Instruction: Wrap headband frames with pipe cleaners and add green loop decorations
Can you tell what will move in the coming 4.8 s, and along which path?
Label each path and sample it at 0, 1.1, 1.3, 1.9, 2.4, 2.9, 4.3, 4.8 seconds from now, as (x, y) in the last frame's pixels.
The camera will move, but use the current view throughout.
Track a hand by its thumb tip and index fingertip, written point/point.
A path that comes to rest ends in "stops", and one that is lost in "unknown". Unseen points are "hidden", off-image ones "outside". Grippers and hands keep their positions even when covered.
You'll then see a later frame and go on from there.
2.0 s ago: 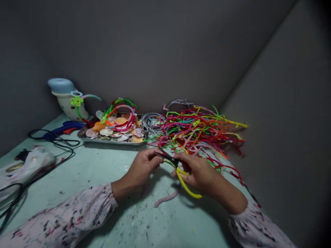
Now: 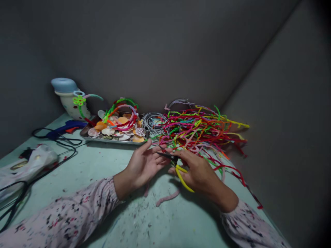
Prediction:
yellow-handled scissors: (178, 167) (193, 164) (211, 163) (213, 168) (216, 177) stops
pastel wrapped headband with green loops: (170, 196) (170, 162) (170, 161) (172, 162) (171, 164) (170, 162) (168, 161) (169, 159)
left hand: (152, 141)/(165, 145) (165, 151)/(165, 153) (164, 150)/(163, 152) (167, 154)/(167, 158) (171, 158)/(169, 165) (169, 157)/(168, 164) (158, 154)/(156, 151) (162, 160)/(161, 161)
right hand: (172, 172)/(171, 156) (197, 163)/(188, 151) (213, 163)/(205, 153) (183, 159)/(180, 153) (174, 163)/(171, 163) (178, 162)/(175, 163) (181, 159)/(178, 161) (178, 158)/(175, 161)

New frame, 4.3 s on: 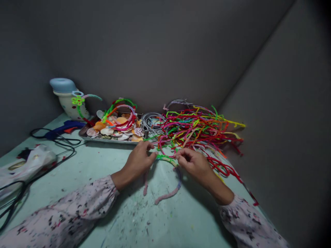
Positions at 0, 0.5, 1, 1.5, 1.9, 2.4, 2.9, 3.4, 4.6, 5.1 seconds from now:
left hand: (157, 153)/(155, 150) (160, 158)/(160, 160) (169, 160)/(170, 159) (170, 161)/(170, 160) (170, 161)/(170, 161) (169, 162)/(170, 162) (168, 163)/(170, 162) (172, 162)/(170, 163) (172, 164)/(171, 167) (172, 164)/(170, 166)
right hand: (179, 158)/(176, 160) (176, 157)/(173, 159) (175, 158)/(172, 159) (175, 159)/(173, 160) (175, 160)/(173, 161) (175, 163)/(172, 159) (175, 163)/(171, 160) (175, 161)/(173, 159) (175, 164)/(172, 160) (176, 164)/(171, 162)

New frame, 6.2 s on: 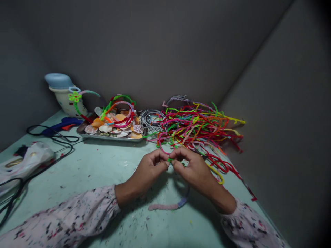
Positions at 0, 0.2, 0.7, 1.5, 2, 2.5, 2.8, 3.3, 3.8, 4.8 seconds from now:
pastel wrapped headband with green loops: (170, 161) (170, 161) (170, 160) (170, 160) (170, 161) (170, 161) (171, 161) (171, 161) (172, 156) (163, 144)
left hand: (169, 163)/(168, 163) (169, 164)/(169, 163) (170, 162)/(169, 162) (170, 162)/(169, 163) (170, 163)/(169, 163) (171, 162)/(172, 162) (170, 163)/(170, 163) (172, 162)/(172, 162) (167, 156)/(167, 157) (152, 138)/(150, 145)
right hand: (176, 162)/(169, 159) (175, 163)/(170, 159) (173, 163)/(170, 158) (173, 163)/(172, 162) (173, 164)/(172, 162) (174, 163)/(173, 160) (174, 164)/(173, 162) (175, 163)/(174, 160) (175, 159)/(174, 154) (172, 157)/(173, 163)

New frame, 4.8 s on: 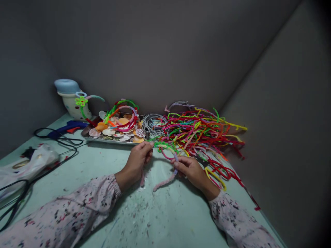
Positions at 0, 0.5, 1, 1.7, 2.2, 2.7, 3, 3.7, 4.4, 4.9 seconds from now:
pastel wrapped headband with green loops: (165, 149) (166, 148) (165, 148) (166, 147) (166, 148) (166, 148) (166, 149) (165, 146) (171, 124) (98, 100)
left hand: (155, 143)/(152, 150) (159, 146)/(159, 150) (160, 145)/(159, 151) (162, 145)/(161, 152) (163, 145)/(161, 155) (164, 145)/(163, 154) (164, 144)/(164, 152) (157, 143)/(161, 148) (157, 147)/(164, 152) (161, 169)/(170, 168)
right hand: (174, 162)/(175, 169) (175, 162)/(173, 166) (174, 163)/(170, 163) (174, 166)/(170, 164) (174, 166)/(171, 165) (174, 167)/(171, 166) (175, 166)/(171, 165) (176, 161)/(172, 160) (185, 137)/(183, 138) (117, 105)/(117, 107)

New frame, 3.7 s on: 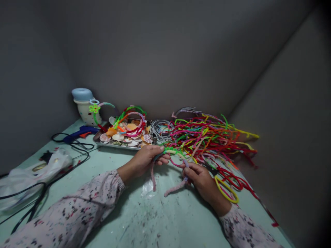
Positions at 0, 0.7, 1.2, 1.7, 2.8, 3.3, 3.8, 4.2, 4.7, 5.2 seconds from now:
pastel wrapped headband with green loops: (172, 152) (179, 131) (114, 109) (107, 108) (106, 108) (106, 109) stops
left hand: (165, 149)/(168, 154) (164, 153)/(171, 159) (168, 176)/(177, 175) (171, 175)/(178, 171) unknown
right hand: (184, 168)/(180, 167) (193, 143)/(191, 145) (126, 112)/(126, 114) (118, 108)/(118, 111) (113, 104)/(114, 106) (113, 104)/(116, 106) (115, 108)/(116, 106) (162, 118)/(160, 120) (183, 159)/(179, 159) (157, 135)/(158, 136)

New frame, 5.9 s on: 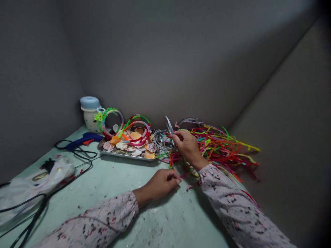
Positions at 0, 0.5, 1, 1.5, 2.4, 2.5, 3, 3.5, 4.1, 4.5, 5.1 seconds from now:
bare silver headband frame: (170, 127) (174, 117) (184, 111) (197, 162) (193, 158) (192, 158) (191, 157) (190, 157) (182, 158) (186, 157) (178, 162)
left hand: (179, 181)/(181, 184) (181, 180)/(181, 184) (181, 181)/(181, 184) (176, 167)/(179, 171) (179, 174)/(177, 174) (178, 173)/(177, 174) (178, 172)/(177, 172) (179, 174)/(177, 173) (181, 180)/(178, 177) (181, 180)/(179, 177) (180, 183)/(179, 181)
right hand: (175, 135)/(173, 135) (177, 130)/(176, 129) (177, 126)/(177, 126) (195, 181)/(198, 180) (190, 179)/(191, 176) (191, 177)/(192, 175) (190, 177)/(190, 171) (190, 175)/(190, 170) (191, 174)/(188, 170) (208, 163)/(203, 160) (204, 187)/(201, 183)

